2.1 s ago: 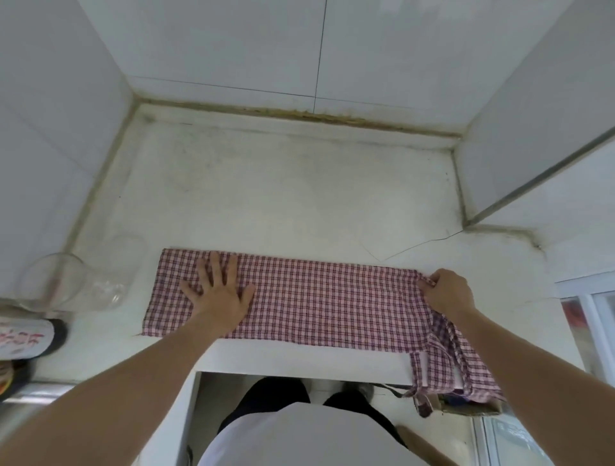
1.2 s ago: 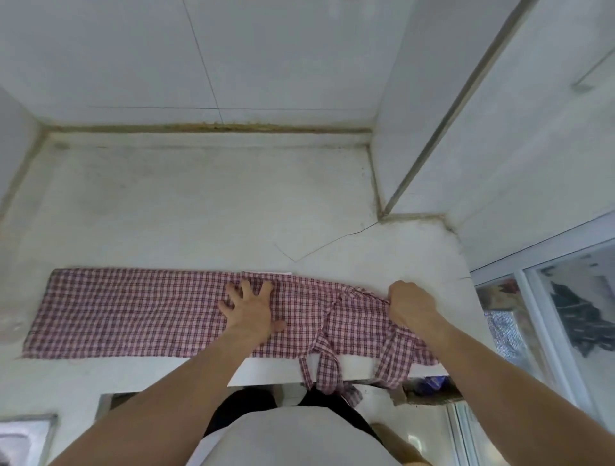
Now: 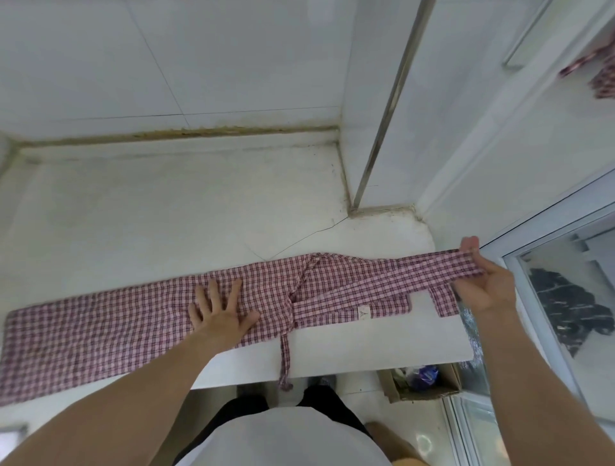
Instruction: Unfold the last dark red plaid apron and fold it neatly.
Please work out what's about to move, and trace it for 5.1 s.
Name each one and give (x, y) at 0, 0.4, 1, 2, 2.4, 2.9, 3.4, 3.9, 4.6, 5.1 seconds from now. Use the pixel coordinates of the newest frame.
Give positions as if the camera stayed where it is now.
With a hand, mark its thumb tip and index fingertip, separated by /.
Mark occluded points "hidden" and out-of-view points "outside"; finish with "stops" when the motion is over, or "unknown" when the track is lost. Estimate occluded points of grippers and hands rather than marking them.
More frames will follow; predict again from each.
dark red plaid apron: (252, 306) (241, 309) (240, 304) (247, 306) (250, 305) (248, 311) (240, 312) (247, 316) (252, 332) (219, 324)
left hand: (258, 307)/(235, 276) (218, 312)/(199, 288) (220, 298)/(200, 278) (210, 313)/(206, 288) (176, 308)/(177, 286) (115, 318)/(115, 277) (70, 311)/(83, 304) (91, 353)/(82, 332) (110, 331)/(72, 311) (263, 312)/(254, 287)
right hand: (475, 251)/(472, 234) (444, 256)/(444, 257) (443, 267)/(449, 277) (390, 286)/(401, 262) (318, 275)/(314, 261) (265, 309)/(261, 267) (300, 313)/(277, 304) (303, 323)/(280, 313) (320, 362)/(274, 342) (295, 345)/(278, 322)

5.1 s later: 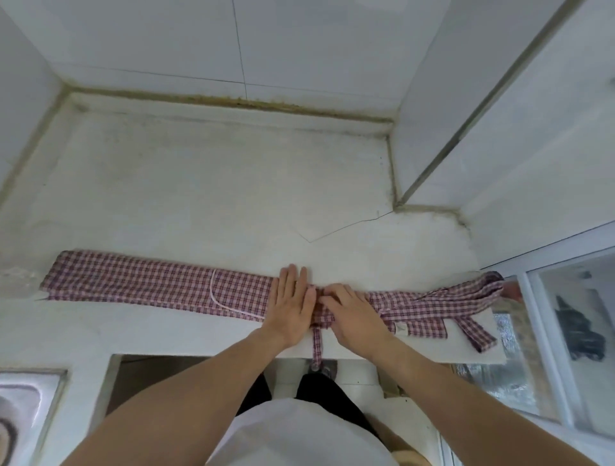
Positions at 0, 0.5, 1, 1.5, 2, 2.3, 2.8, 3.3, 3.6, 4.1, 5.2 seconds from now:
dark red plaid apron: (264, 296) (245, 283) (245, 279) (253, 281) (282, 281) (303, 282) (312, 283) (290, 280) (288, 280) (288, 279) (280, 284)
left hand: (315, 289)/(305, 264) (304, 281)/(293, 252) (299, 268)/(285, 247) (336, 280)/(317, 253) (398, 312)/(404, 285) (431, 312)/(442, 276) (420, 242)/(432, 268) (393, 262)/(390, 275) (395, 269)/(386, 277) (393, 271)/(386, 277) (422, 296)/(413, 285)
right hand: (339, 327)/(324, 302) (425, 302)/(430, 298) (489, 309)/(482, 299) (509, 304)/(504, 301) (510, 283)/(523, 283) (523, 265)/(528, 258) (433, 286)/(422, 270) (435, 328)/(423, 297) (427, 313)/(419, 290) (438, 290)/(428, 295) (423, 288)/(449, 283)

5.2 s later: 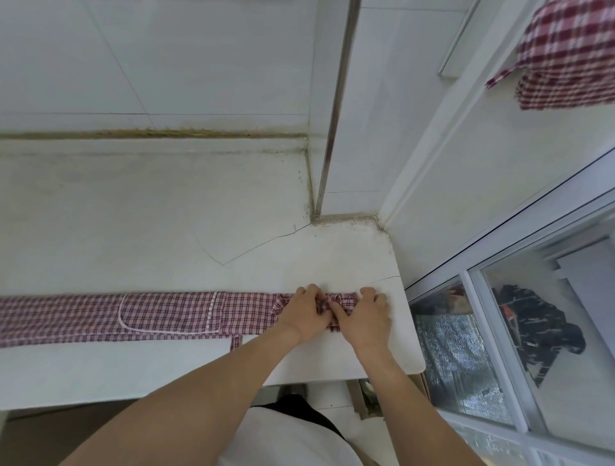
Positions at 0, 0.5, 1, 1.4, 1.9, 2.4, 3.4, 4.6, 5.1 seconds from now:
dark red plaid apron: (173, 315) (166, 316) (114, 317) (69, 312) (90, 309) (96, 319) (131, 304) (153, 279) (175, 268)
left hand: (329, 310)/(323, 299) (304, 289)/(294, 297) (254, 273)/(251, 301) (228, 287)/(224, 306) (203, 296)/(191, 290) (208, 304)/(200, 294) (194, 279)/(193, 275) (230, 265)/(228, 268) (231, 275)/(232, 281)
right hand: (332, 301)/(361, 293) (328, 296)/(341, 298) (254, 291)/(270, 293) (184, 322)/(183, 312) (234, 314)/(246, 317) (237, 296)/(251, 293) (228, 294)/(257, 286) (224, 289)/(245, 251) (231, 286)/(245, 296)

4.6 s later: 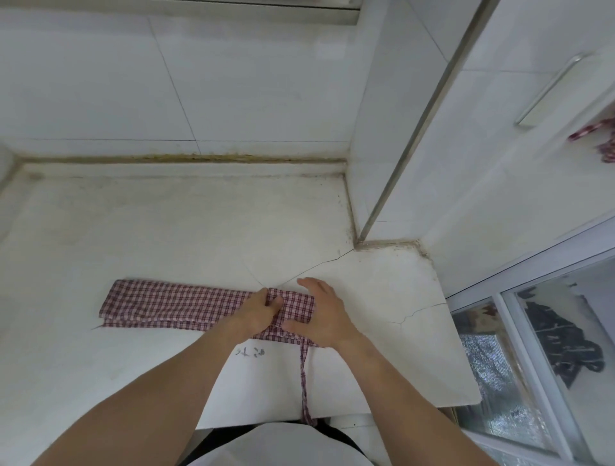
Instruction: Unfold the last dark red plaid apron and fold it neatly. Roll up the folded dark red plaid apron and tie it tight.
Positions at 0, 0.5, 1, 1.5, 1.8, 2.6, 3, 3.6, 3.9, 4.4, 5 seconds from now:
dark red plaid apron: (211, 307) (231, 297) (245, 293) (251, 291) (252, 293) (272, 365) (279, 345) (277, 370) (273, 359) (275, 331) (295, 295)
left hand: (284, 293)/(277, 294) (284, 303)/(283, 308) (289, 306)/(286, 306) (287, 312)/(285, 318) (289, 316)/(288, 297) (291, 348)/(277, 345) (304, 332)/(291, 331) (278, 307)/(300, 321) (287, 308)/(297, 316) (285, 280)/(295, 271) (278, 328)/(287, 328)
right hand: (283, 319)/(298, 279) (288, 315)/(299, 324) (297, 324)/(314, 342) (297, 338)/(307, 349) (297, 336)/(309, 355) (303, 359)/(320, 345) (321, 305)/(336, 297) (291, 336)/(280, 299) (287, 354)/(276, 318) (267, 328)/(279, 296) (294, 288)/(311, 256)

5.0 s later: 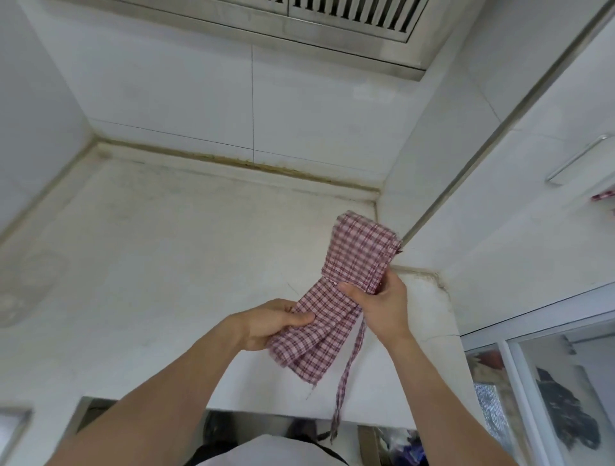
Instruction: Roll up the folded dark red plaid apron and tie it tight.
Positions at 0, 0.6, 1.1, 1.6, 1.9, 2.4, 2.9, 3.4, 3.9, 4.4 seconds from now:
dark red plaid apron: (336, 293) (316, 303) (307, 285) (306, 263) (305, 257) (314, 252) (305, 297) (282, 340) (304, 345) (311, 343)
left hand: (317, 320)/(321, 324) (315, 303)/(320, 301) (304, 286)/(318, 284) (306, 261)/(319, 261) (305, 253)/(322, 251) (304, 243)/(327, 250) (305, 286)/(276, 313) (283, 328)/(274, 335) (306, 332)/(297, 338) (307, 327)/(295, 328)
right hand: (339, 285)/(356, 261) (351, 305)/(345, 263) (356, 273)/(354, 264) (364, 253)/(370, 255) (344, 259)/(348, 253) (336, 248)/(331, 258) (300, 291)/(302, 292) (278, 341)/(288, 359) (342, 327)/(356, 348) (374, 346)/(387, 360)

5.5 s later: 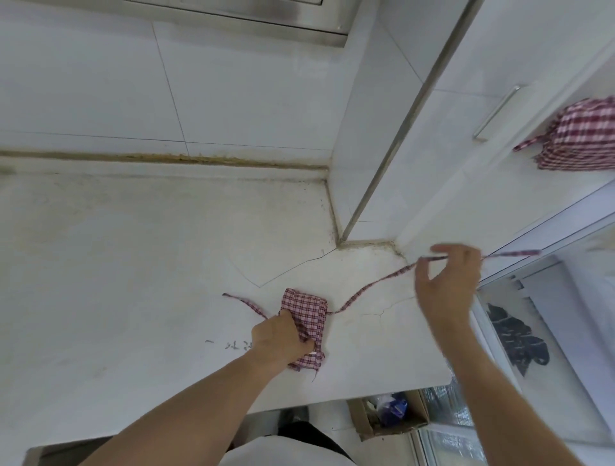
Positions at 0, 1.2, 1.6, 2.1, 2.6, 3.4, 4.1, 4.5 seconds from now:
dark red plaid apron: (304, 327) (289, 351) (291, 349) (289, 353) (280, 348) (277, 343) (277, 340) (277, 346)
left hand: (314, 337)/(287, 321) (253, 278)/(255, 267) (273, 331)/(272, 329) (278, 326)/(274, 315) (260, 338)/(260, 340) (264, 330)/(262, 345) (248, 333)/(243, 340) (254, 329)/(248, 342)
right hand: (416, 263)/(424, 256) (260, 339)/(276, 355) (270, 329)/(288, 345) (279, 315)/(283, 332) (269, 353)/(274, 343) (266, 339)/(276, 352) (302, 320)/(319, 338) (310, 314)/(314, 330)

